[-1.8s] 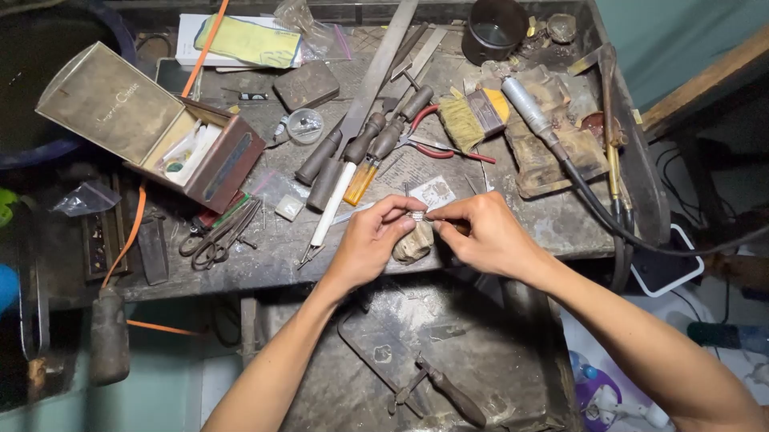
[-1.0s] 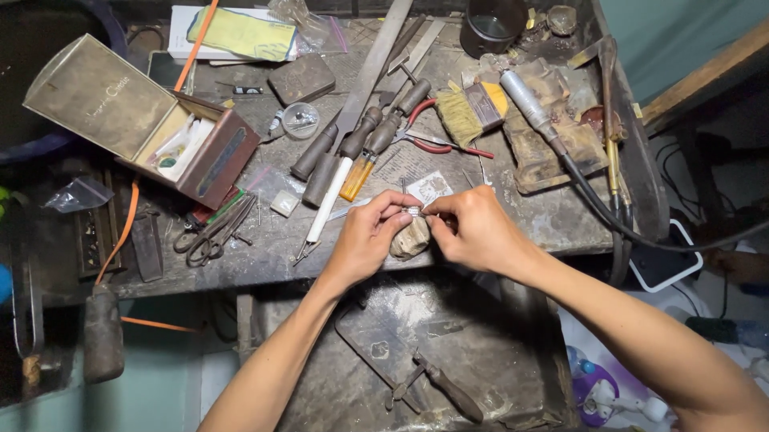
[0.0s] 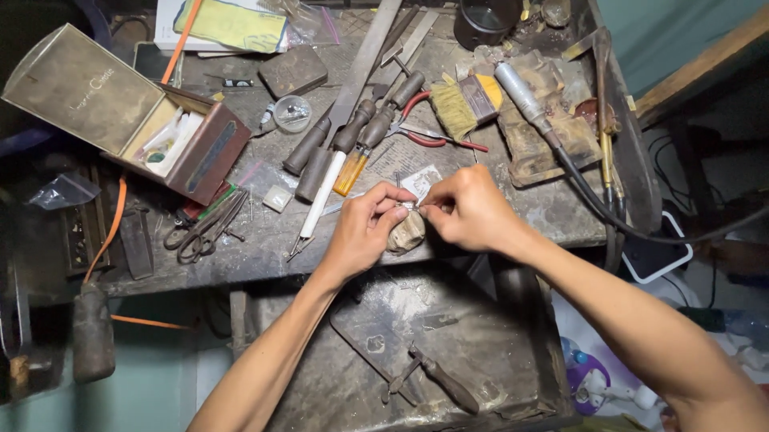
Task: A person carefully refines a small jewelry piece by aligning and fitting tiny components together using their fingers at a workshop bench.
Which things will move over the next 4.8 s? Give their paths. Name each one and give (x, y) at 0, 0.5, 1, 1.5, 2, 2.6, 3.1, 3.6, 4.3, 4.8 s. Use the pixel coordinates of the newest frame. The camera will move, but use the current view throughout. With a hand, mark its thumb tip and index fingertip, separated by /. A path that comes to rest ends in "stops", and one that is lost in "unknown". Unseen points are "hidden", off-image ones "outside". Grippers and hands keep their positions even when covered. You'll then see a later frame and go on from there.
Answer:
small thin metal graver: (428, 206) (428, 208) (429, 208) (428, 208) (427, 208) (426, 208) (427, 204) (435, 203) (448, 202) (442, 210)

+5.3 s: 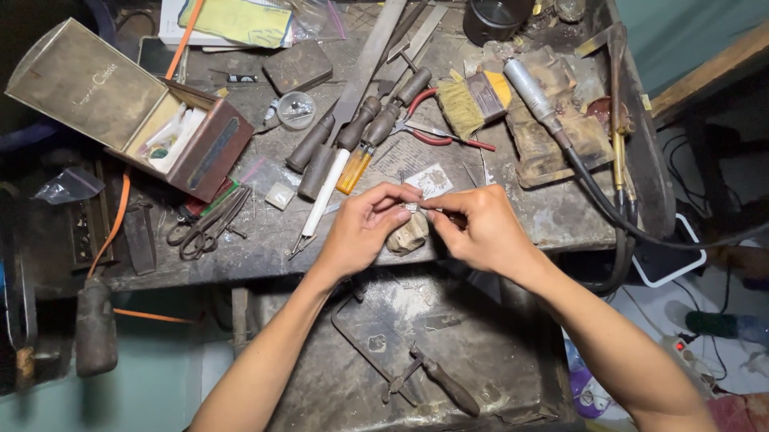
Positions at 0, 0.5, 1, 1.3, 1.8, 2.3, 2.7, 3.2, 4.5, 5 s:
right hand: (433, 216)/(420, 208) (433, 217)/(418, 209) (433, 214)/(419, 207) (432, 213)/(420, 207) (432, 213)/(423, 210) (429, 213)/(427, 215) (430, 212)/(428, 212) (431, 216)/(430, 217) (432, 214)/(429, 216) (432, 217)/(435, 222)

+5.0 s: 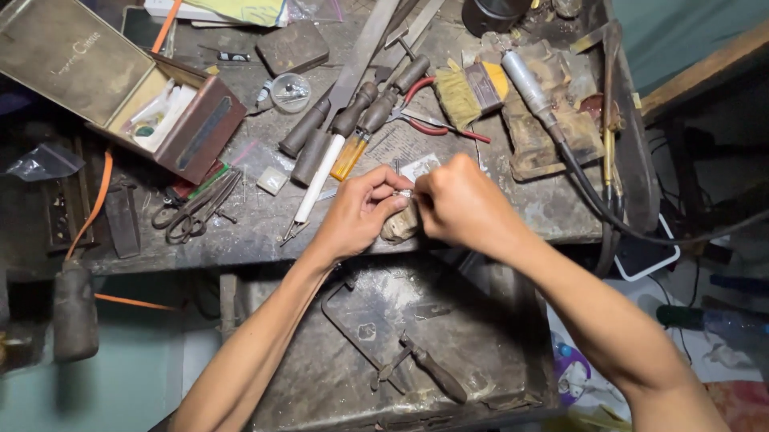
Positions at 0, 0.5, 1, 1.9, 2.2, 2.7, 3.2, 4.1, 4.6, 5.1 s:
small thin metal graver: hidden hidden (427, 194) (439, 203) (436, 202) (435, 200) (435, 200) (424, 199) stops
right hand: (427, 207)/(429, 211) (428, 206)/(432, 211) (429, 202)/(430, 204) (433, 207)/(419, 197) (428, 209)/(415, 200) (428, 207)/(414, 199) (428, 206)/(414, 200) (428, 211)/(421, 212) (426, 207)/(422, 211) (432, 205)/(431, 211)

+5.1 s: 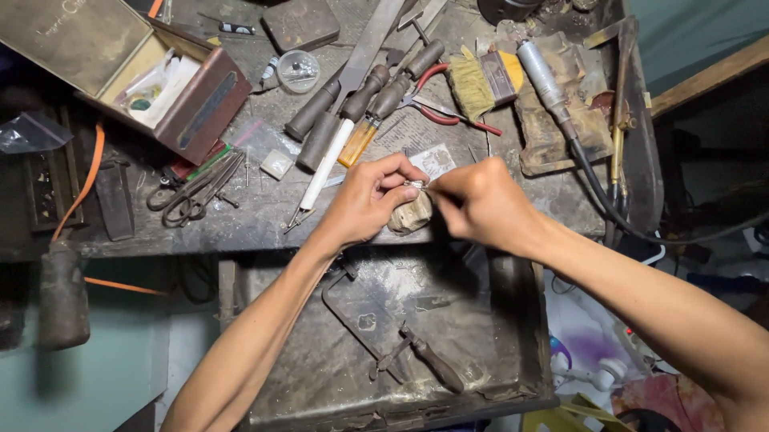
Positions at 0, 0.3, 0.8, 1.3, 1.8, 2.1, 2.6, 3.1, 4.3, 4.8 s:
small thin metal graver: (435, 191) (436, 191) (437, 190) (439, 189) (462, 195) (461, 196) (463, 195) (468, 204) (444, 195) (442, 191)
right hand: (443, 197)/(442, 203) (447, 203)/(443, 203) (447, 196)/(454, 202) (443, 199)/(447, 202) (453, 186)/(442, 180) (451, 189)/(443, 179) (451, 191)/(447, 177) (453, 199)/(449, 185) (440, 199)/(424, 191) (440, 197)/(424, 190)

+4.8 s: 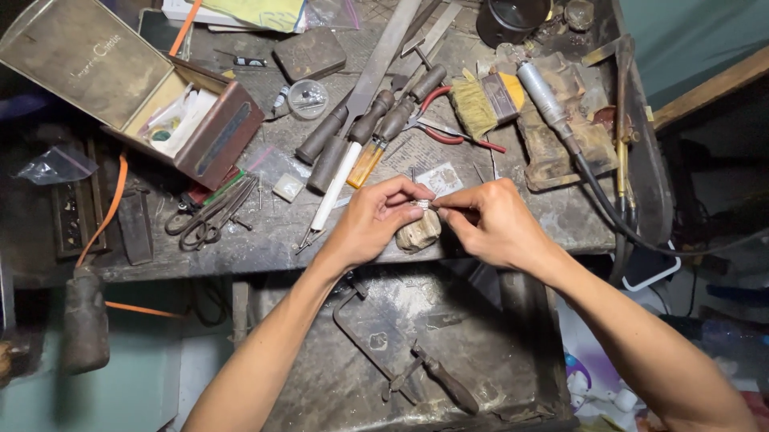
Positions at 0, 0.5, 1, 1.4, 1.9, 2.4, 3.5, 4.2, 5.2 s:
right hand: (447, 215)/(431, 208) (447, 215)/(431, 209) (446, 213)/(431, 208) (446, 215)/(430, 209) (447, 214)/(432, 208) (446, 211)/(437, 211) (445, 216)/(441, 215) (445, 216)/(444, 220) (450, 212)/(454, 219)

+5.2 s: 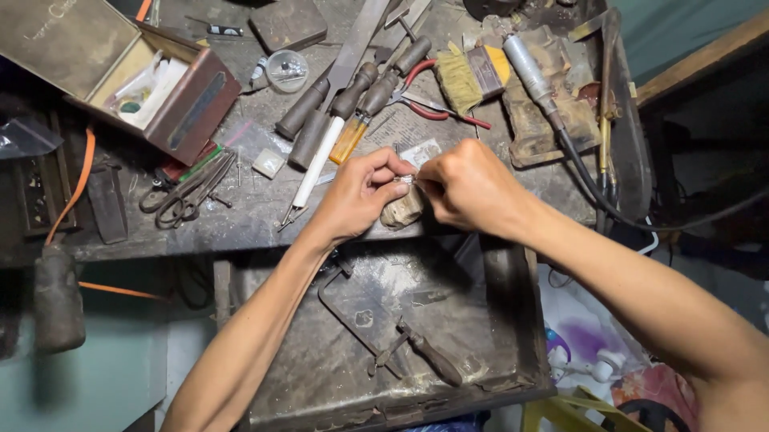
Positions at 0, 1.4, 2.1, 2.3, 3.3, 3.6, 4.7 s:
small thin metal graver: hidden hidden hidden (428, 182) (436, 181) (434, 181) (442, 189)
left hand: (402, 188)/(407, 171) (403, 189)/(408, 173) (401, 188)/(405, 173) (407, 188)/(411, 170) (408, 188)/(411, 173) (407, 188)/(410, 173) (406, 176)/(413, 150)
right hand: (434, 188)/(438, 196) (434, 190)/(438, 195) (434, 194)/(441, 196) (429, 189)/(436, 192) (422, 178)/(418, 175) stops

